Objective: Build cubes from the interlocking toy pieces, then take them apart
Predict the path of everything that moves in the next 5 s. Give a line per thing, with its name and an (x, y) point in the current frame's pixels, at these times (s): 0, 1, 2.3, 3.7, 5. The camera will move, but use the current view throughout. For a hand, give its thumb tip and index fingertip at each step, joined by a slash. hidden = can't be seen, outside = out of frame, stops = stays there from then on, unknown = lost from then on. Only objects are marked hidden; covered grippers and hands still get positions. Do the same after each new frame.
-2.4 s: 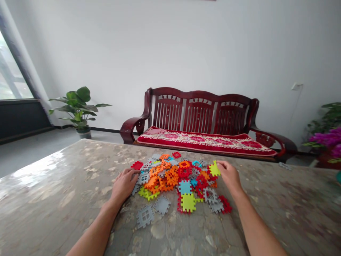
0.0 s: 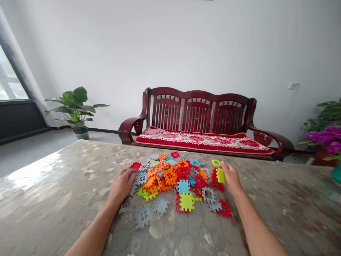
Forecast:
solid lime green tile: (221, 176) (188, 206) hidden (216, 161) (220, 166)
left hand: (134, 173)/(137, 171) (186, 194)/(184, 190) (125, 173)/(127, 167) (129, 171)/(131, 168) (134, 173)/(138, 170)
right hand: (221, 162)/(220, 169) (181, 180)/(181, 187) unknown

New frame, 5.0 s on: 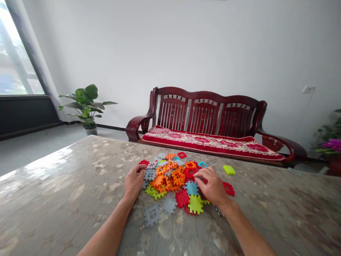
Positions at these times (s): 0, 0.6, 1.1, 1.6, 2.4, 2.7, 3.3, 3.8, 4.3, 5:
lime green tile with arched opening: (156, 194) hidden hidden (154, 193) (200, 174) (199, 173) (200, 176) (203, 174) (230, 167) (229, 168)
right hand: (198, 178)/(196, 179) (157, 195)/(159, 194) (152, 197)/(153, 191) (159, 197)/(157, 196) (206, 179)/(204, 167) (205, 178)/(202, 168) (202, 184)/(201, 169) (204, 178)/(204, 167) (230, 168)/(234, 163) (231, 170)/(234, 164)

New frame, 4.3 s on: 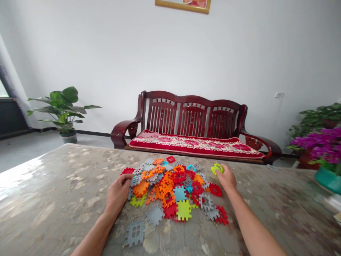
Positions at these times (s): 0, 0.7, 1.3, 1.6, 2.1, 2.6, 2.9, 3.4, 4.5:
right hand: (217, 170)/(221, 164) (218, 171)/(221, 166) (189, 185)/(186, 182) (191, 190)/(188, 191) (199, 208)/(194, 206) (199, 206)/(193, 207) (199, 200)/(196, 201) (198, 212)/(192, 213) (195, 193)/(195, 186)

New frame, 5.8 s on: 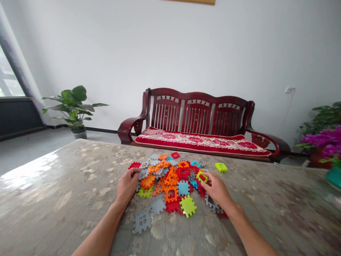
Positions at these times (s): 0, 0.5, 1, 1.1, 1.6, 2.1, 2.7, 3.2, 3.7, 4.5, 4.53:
lime green open frame tile: (202, 178) (222, 168) (230, 166) (227, 165) (222, 165) stops
solid orange tile: (148, 182) (148, 182) (148, 182) (148, 182) (148, 182) (148, 182) (148, 182) (148, 182) (146, 180) (118, 174) (119, 175)
left hand: (137, 174)/(140, 172) (137, 174)/(140, 172) (137, 174)/(140, 172) (137, 174)/(140, 172) (136, 174)/(140, 172) (137, 174)/(140, 172) (137, 174)/(141, 172) (148, 173)/(146, 171) (148, 181)/(149, 170) (147, 175)/(148, 167) (150, 176)/(151, 167)
right hand: (202, 183)/(201, 175) (222, 172)/(225, 168) (228, 167)/(232, 166) (226, 166)/(230, 164) (222, 167)/(226, 164) (224, 167)/(228, 165) (235, 172)/(235, 168) (230, 180)/(230, 174) (229, 182)/(228, 177) (219, 182)/(218, 177) (217, 183)/(216, 177)

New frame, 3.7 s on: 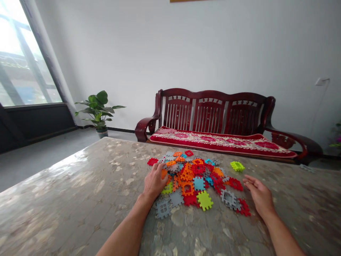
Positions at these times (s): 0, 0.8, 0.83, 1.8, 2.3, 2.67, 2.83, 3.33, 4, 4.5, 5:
solid lime green tile: (205, 201) (205, 201) (205, 201) (205, 201) (205, 201) (205, 201) (205, 201) (205, 201) (214, 189) (218, 182) (225, 175)
solid orange tile: (164, 174) (141, 166) stops
gray window tile: (163, 208) (163, 208) (163, 208) (163, 208) (163, 208) (163, 208) (163, 208) (163, 208) (166, 205) (168, 194) hidden
left hand: (166, 175)/(166, 166) (164, 169)/(165, 163) (167, 170)/(168, 163) (212, 198)/(209, 176) (168, 187)/(170, 185) (164, 186)/(167, 187) (169, 188)/(170, 184) (161, 223)/(178, 191) (158, 218)/(178, 187) (160, 198)/(174, 195) unknown
right hand: (246, 181)/(244, 176) (236, 180)/(234, 176) (233, 181)/(232, 175) (222, 179)/(218, 174) (223, 178)/(218, 176) (224, 178)/(218, 178) (224, 178)/(219, 177) (223, 180)/(218, 178) (211, 197)/(208, 184) (218, 184)/(213, 180) (225, 177)/(222, 170)

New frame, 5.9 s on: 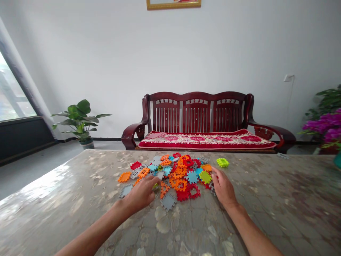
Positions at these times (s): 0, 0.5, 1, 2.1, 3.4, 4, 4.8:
lime green tile with arched opening: hidden hidden hidden (160, 165) (162, 162) (187, 180) (187, 180)
right hand: (214, 174)/(210, 168) (214, 175)/(210, 169) (214, 176)/(208, 171) (213, 177)/(208, 175) stops

